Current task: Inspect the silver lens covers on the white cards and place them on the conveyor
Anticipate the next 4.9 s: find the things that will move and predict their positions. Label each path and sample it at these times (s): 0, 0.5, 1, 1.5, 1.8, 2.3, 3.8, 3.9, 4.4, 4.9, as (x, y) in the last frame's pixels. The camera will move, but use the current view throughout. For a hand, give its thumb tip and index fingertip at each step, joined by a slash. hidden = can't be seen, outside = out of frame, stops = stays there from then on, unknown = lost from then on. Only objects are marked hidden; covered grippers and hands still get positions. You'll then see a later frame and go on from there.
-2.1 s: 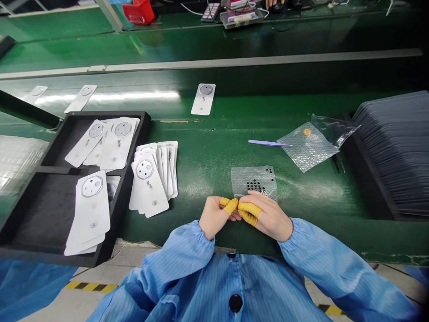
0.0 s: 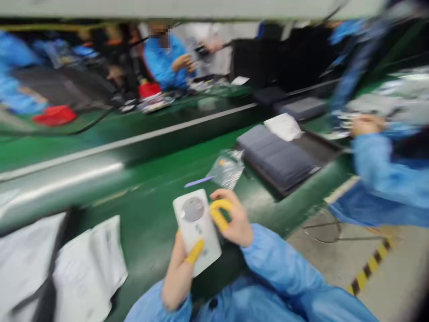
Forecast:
white card with silver lens cover: (197, 231) (181, 247) (177, 248) (177, 247) (180, 251) (170, 250) (166, 257) (164, 260) (152, 274) (173, 265)
clear bubble sheet with black dot stickers: hidden (169, 235) (169, 235) (169, 235) (169, 235) (169, 235) (169, 235) (169, 235) (194, 227) (180, 224)
left hand: (200, 239)/(192, 224) (198, 263)/(196, 239) (200, 269)/(202, 249) (200, 268)/(190, 235) (198, 269)/(189, 230) (193, 272)/(190, 234) (176, 251)/(184, 262) (174, 256)/(181, 265) (147, 257)/(129, 248) (186, 244)/(194, 239)
right hand: (210, 215)/(208, 212) (196, 236)/(189, 233) (197, 235)/(188, 230) (196, 232)/(179, 227) (196, 229)/(188, 226) (194, 229)/(182, 226) (194, 248)/(186, 231) (191, 251)/(182, 233) (200, 241)/(192, 227) (198, 240)/(187, 233)

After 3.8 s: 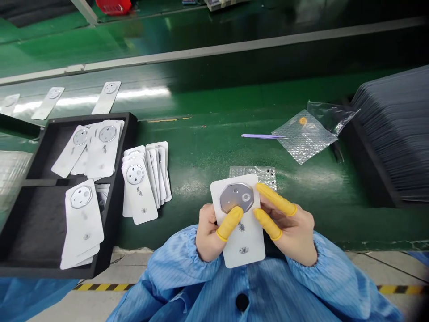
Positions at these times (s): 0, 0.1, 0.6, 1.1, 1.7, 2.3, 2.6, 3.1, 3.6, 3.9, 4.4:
white card with silver lens cover: (239, 222) (235, 225) (200, 212) (238, 224) (244, 226) (243, 228) (202, 215) (238, 229) (239, 227) (239, 220) (240, 214)
clear bubble sheet with black dot stickers: (253, 179) (253, 179) (252, 189) (244, 181) (234, 185) (233, 185) (236, 173) stops
left hand: (240, 213)/(243, 225) (236, 216)/(239, 227) (199, 196)/(182, 178) (246, 206)/(249, 201) (250, 207)/(254, 209) (248, 209)/(253, 212) (201, 203)/(193, 184) (233, 227)/(235, 201) (235, 231)/(233, 199) (235, 232)/(229, 194) (235, 219)/(238, 205)
right hand: (254, 215)/(257, 197) (250, 217)/(254, 196) (251, 205)/(248, 188) (256, 207)/(248, 195) (248, 204)/(241, 199) (245, 201)/(241, 199) (248, 197)/(245, 194) (246, 220)/(235, 207) (243, 238)/(229, 219) (242, 235)/(230, 214) (242, 224)/(240, 200)

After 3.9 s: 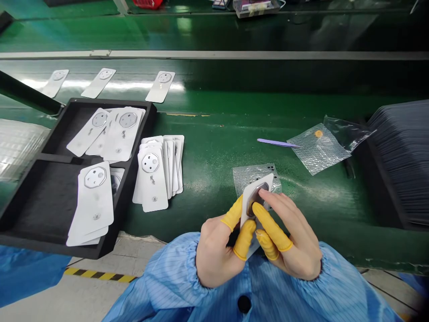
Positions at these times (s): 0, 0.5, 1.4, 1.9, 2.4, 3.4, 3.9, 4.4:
white card with silver lens cover: (254, 219) (255, 214) (230, 218) (147, 166) (151, 164) stops
clear bubble sheet with black dot stickers: (256, 175) (256, 175) (256, 175) (259, 185) (245, 195) stops
left hand: (254, 230)/(256, 192) (255, 217)/(260, 204) (223, 193)/(222, 195) (147, 143)/(129, 138) (253, 200)/(248, 200) (204, 119)/(192, 102) unknown
right hand: (260, 234)/(255, 211) (260, 223)/(266, 198) (247, 213)/(248, 188) (267, 206)/(260, 198) (261, 218)/(255, 207) (258, 200)/(253, 195) unknown

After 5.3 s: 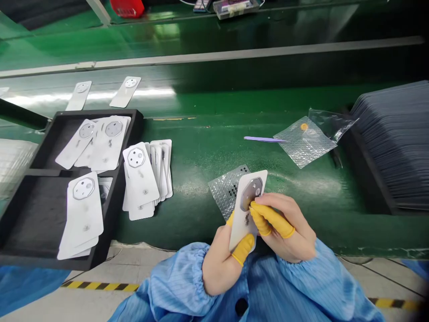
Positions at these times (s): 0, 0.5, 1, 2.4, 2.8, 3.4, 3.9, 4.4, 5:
white card with silver lens cover: (247, 213) (240, 207) (234, 220) (233, 220) (237, 228) (210, 209) (234, 219) (237, 216) (238, 219)
clear bubble sheet with black dot stickers: (229, 191) (229, 191) (229, 191) (236, 181) (233, 182) (223, 175) stops
left hand: (251, 239)/(248, 216) (251, 234)/(248, 212) (234, 207)/(242, 207) (239, 203)/(244, 197) (237, 209)/(242, 197) (211, 199)/(208, 181) (235, 219)/(236, 200) (238, 222)/(240, 221) (241, 219)/(240, 200)
right hand: (256, 213)/(256, 201) (244, 228)/(249, 196) (248, 214)/(249, 192) (251, 205)/(246, 199) (246, 201)/(241, 196) (244, 196)/(239, 190) (239, 211)/(232, 199) unknown

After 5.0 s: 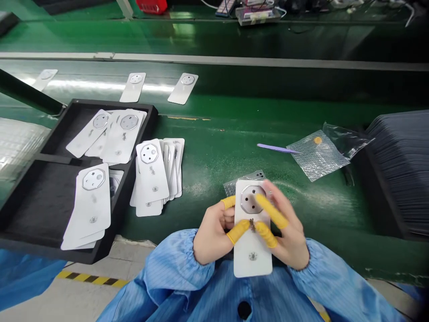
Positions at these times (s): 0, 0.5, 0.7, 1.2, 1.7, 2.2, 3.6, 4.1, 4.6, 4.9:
white card with silver lens cover: (252, 227) (246, 228) (246, 237) (242, 235) (171, 188) (146, 177) stops
white card with silver lens cover: (183, 89) (183, 89) (183, 89) (183, 89) (183, 89) (183, 89) (230, 66) (262, 117) (324, 220) (305, 213)
clear bubble sheet with black dot stickers: (244, 180) (244, 180) (244, 180) (244, 180) (253, 201) (250, 200) (262, 207) stops
left hand: (257, 228)/(255, 208) (249, 212)/(247, 220) (247, 214)/(235, 228) (242, 213)/(236, 229) (170, 170)/(168, 164) (178, 183)/(165, 163) (247, 67)/(238, 59) unknown
right hand: (257, 222)/(259, 198) (262, 220)/(269, 193) (260, 223)/(263, 198) (255, 221)/(259, 194) (250, 215)/(248, 196) (265, 219)/(252, 214) (262, 210)/(257, 207) (280, 205)/(276, 203) (285, 217)/(289, 210) (280, 229)/(279, 209)

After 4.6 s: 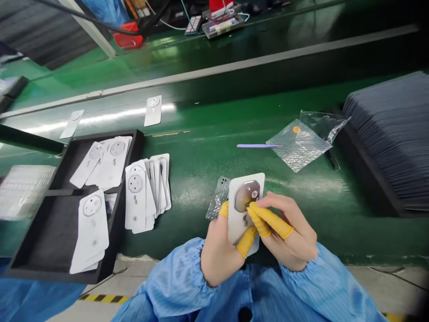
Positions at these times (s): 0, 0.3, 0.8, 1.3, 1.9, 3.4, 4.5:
white card with silver lens cover: (245, 215) (228, 211) (227, 207) (224, 206) (211, 219) (212, 226) (172, 224)
clear bubble sheet with black dot stickers: (221, 199) (221, 199) (221, 199) (221, 199) hidden (249, 202) (223, 186)
left hand: (254, 230)/(246, 197) (251, 232)/(244, 198) (247, 228)/(248, 205) (249, 235)/(245, 206) (227, 211)/(228, 203) (226, 212)/(232, 208) (225, 225)/(221, 202)
right hand: (255, 214)/(253, 207) (250, 227)/(243, 207) (248, 229)/(241, 206) (246, 239)/(244, 209) (236, 219)/(237, 198) (230, 205)/(224, 202) (229, 215)/(223, 202)

